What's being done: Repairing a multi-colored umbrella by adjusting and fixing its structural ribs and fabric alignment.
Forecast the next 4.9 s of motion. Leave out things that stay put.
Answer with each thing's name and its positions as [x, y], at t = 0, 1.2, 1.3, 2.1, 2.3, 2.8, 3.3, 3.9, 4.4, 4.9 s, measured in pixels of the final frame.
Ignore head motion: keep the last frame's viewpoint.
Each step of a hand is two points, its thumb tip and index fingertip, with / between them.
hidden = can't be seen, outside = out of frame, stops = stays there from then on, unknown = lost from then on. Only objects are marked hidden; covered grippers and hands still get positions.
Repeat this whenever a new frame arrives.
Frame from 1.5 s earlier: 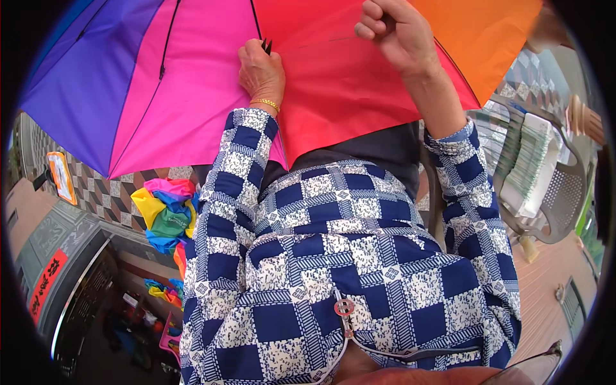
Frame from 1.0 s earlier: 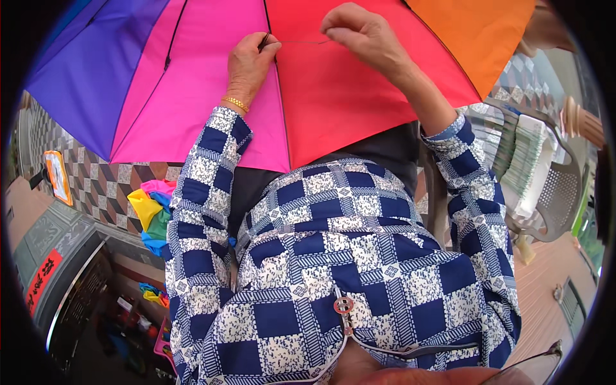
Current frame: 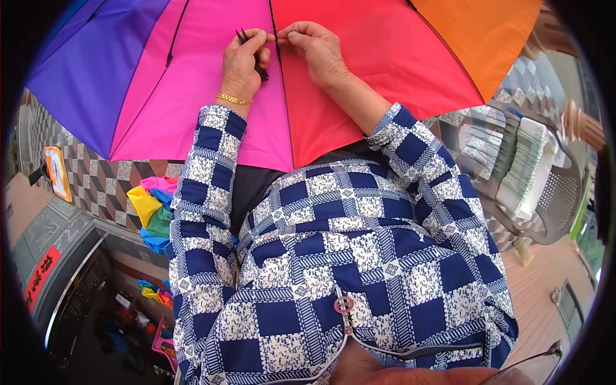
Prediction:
rainbow umbrella: [287, 67] [288, 69] [288, 68] [295, 70] [298, 69] [280, 21] outside [290, 90] [267, 75] [283, 69]
black thread snips: [253, 55] [279, 56] [279, 56] [283, 53] [285, 53] [210, 65] hidden hidden hidden [171, 216]
needle with thread: [275, 36] [438, 5] [434, 8] [438, 44] [443, 50] [423, 70] [405, 87] [393, 170] [168, 180] [172, 182]
left hand: [263, 31]/[261, 34] [280, 55]/[276, 46] [281, 54]/[277, 46] [279, 59]/[270, 59] [280, 56]/[272, 56] [217, 68]/[205, 62] [182, 80]/[169, 76] [176, 112]/[174, 107] [164, 211]/[172, 214] [177, 205]/[183, 210]
right hand: [288, 34]/[282, 31] [446, 14]/[443, 11] [448, 16]/[443, 13] [449, 58]/[438, 53] [454, 61]/[441, 56] [353, 140]/[347, 132] [408, 108]/[404, 103] [403, 169]/[401, 168] [176, 182]/[173, 177] [178, 181]/[173, 174]

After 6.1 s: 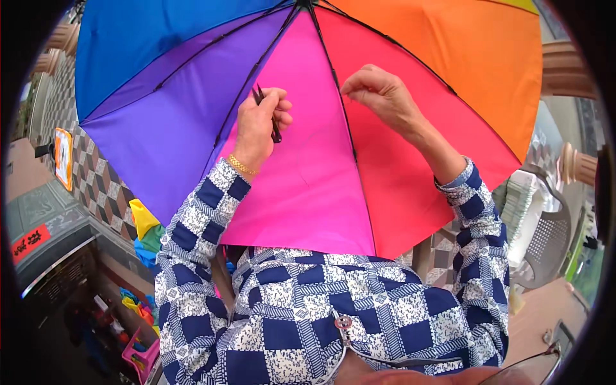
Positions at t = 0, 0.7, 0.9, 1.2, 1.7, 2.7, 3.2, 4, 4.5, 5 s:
rainbow umbrella: [318, 106] [319, 131] [319, 133] [321, 132] [319, 133] [318, 140] [305, 147] [270, 165] [261, 166] [261, 165]
black thread snips: [269, 114] [303, 102] [302, 102] [301, 99] [291, 91] [289, 100] [278, 108] [248, 123] [238, 130] [237, 131]
needle with thread: [341, 92] [327, 85] [326, 84] [320, 80] [315, 86] [309, 89] [296, 97] [265, 116] [306, 89] [259, 119]
left hand: [272, 95]/[280, 97] [310, 88]/[314, 89] [309, 87]/[313, 89] [309, 86]/[311, 88] [306, 83]/[304, 86] [303, 88]/[303, 92] [289, 97]/[291, 100] [258, 115]/[258, 119] [247, 124]/[247, 128] [246, 125]/[247, 127]
right hand: [346, 96]/[342, 94] [336, 85]/[335, 82] [334, 84]/[334, 80] [326, 79]/[324, 75] [326, 85]/[323, 79] [333, 90]/[332, 83] [317, 97]/[316, 90] [271, 115]/[269, 109] [321, 86]/[316, 88] [266, 119]/[266, 116]

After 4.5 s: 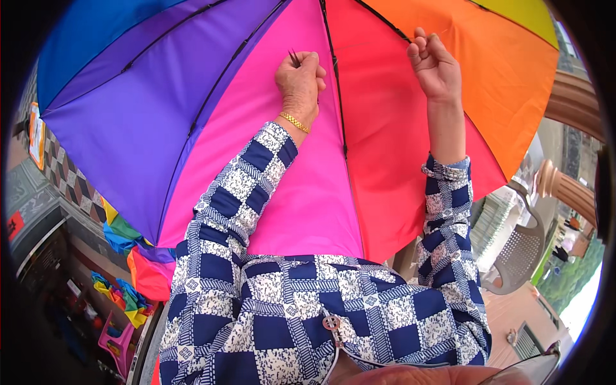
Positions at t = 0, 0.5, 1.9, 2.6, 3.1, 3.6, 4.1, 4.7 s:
black thread snips: [296, 62] [295, 63] [300, 56] [292, 62] [292, 61] [288, 55] [297, 59] [310, 51]
needle with thread: [417, 35] [341, 51] [329, 52] [323, 56] [322, 54] [320, 48] [327, 51] [340, 50]
left hand: [314, 55]/[313, 60] [313, 57]/[312, 60] [321, 52]/[318, 55] [313, 56]/[311, 60] [312, 54]/[310, 58] [311, 48]/[308, 52] [316, 50]/[316, 58] [330, 48]/[328, 53]
right hand: [438, 37]/[433, 37] [354, 53]/[353, 50] [339, 58]/[337, 50] [355, 59]/[352, 52] [347, 52]/[348, 47] [352, 66]/[352, 63] [355, 68]/[353, 65] [364, 45]/[364, 45]

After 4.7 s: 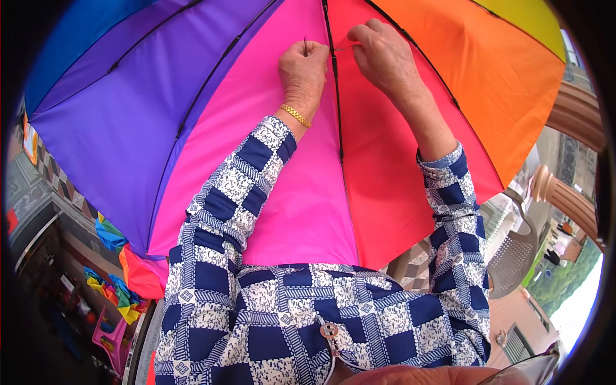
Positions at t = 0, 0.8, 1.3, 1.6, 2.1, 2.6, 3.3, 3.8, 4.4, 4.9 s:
black thread snips: [306, 49] [301, 51] [300, 49] [301, 50] [302, 50] [305, 51] [285, 60] [315, 61] [312, 61] [335, 53]
needle with thread: [337, 49] [336, 51] [335, 49] [334, 50] [337, 50] [335, 49] [453, 50] [438, 31] [451, 29] [468, 37]
right hand: [362, 45]/[362, 45] [357, 43]/[364, 45] [362, 59]/[362, 58] [352, 49]/[350, 43] [358, 65]/[364, 66] [347, 49]/[343, 46] [462, 53]/[458, 48] [439, 38]/[433, 37] [455, 36]/[448, 32] [472, 38]/[471, 39]

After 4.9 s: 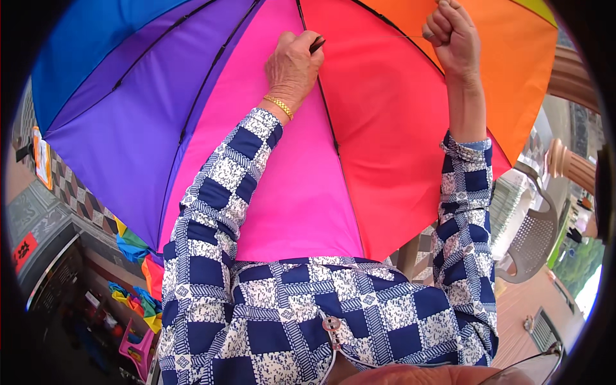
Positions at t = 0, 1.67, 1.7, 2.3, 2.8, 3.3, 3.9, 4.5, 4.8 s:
rainbow umbrella: [318, 111] [328, 106] [329, 105] [320, 107] [321, 104] [324, 102] [324, 103] [312, 102] [310, 102]
black thread snips: [316, 45] [303, 28] [305, 28] [310, 36] [307, 17] [312, 12] [322, 29] [318, 44] [302, 41]
needle with thread: [443, 3] [359, 26] [355, 29] [431, 24] [360, 48] [329, 32] [398, 25] [411, 22] [421, 21]
left hand: [321, 47]/[314, 38] [324, 26]/[321, 33] [325, 27]/[322, 34] [319, 41]/[307, 39] [328, 25]/[319, 27] [338, 19]/[332, 21] [329, 35]/[323, 30] [318, 44]/[313, 39] [309, 47]/[300, 40]
right hand: [447, 3]/[446, 4] [375, 22]/[370, 21] [370, 24]/[367, 22] [431, 25]/[426, 21] [370, 46]/[367, 38] [338, 40]/[333, 32] [402, 28]/[401, 28] [454, 9]/[453, 7] [462, 9]/[459, 6]

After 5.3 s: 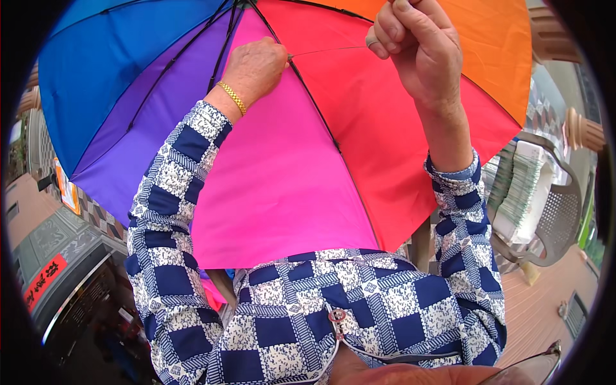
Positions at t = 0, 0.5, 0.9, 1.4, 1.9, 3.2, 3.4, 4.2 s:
rainbow umbrella: [300, 108] [294, 104] [276, 97] [243, 57] [237, 73] [243, 106] stops
black thread snips: [289, 60] [257, 64] [194, 161] [215, 158] [229, 146] [236, 128] stops
needle with thread: [393, 5] [385, 78] [380, 207] hidden hidden [257, 108] [257, 108] [256, 102]
left hand: [285, 64]/[272, 60] [273, 70]/[260, 71] [200, 156]/[192, 156] [218, 164]/[210, 161] [234, 150]/[227, 146] [238, 112]/[244, 113] stops
right hand: [432, 11]/[429, 7] [392, 84]/[385, 79] [386, 212]/[387, 207] [389, 260]/[392, 255] [430, 207]/[434, 209] [269, 105]/[268, 103] [268, 108]/[268, 106] [268, 101]/[268, 100]

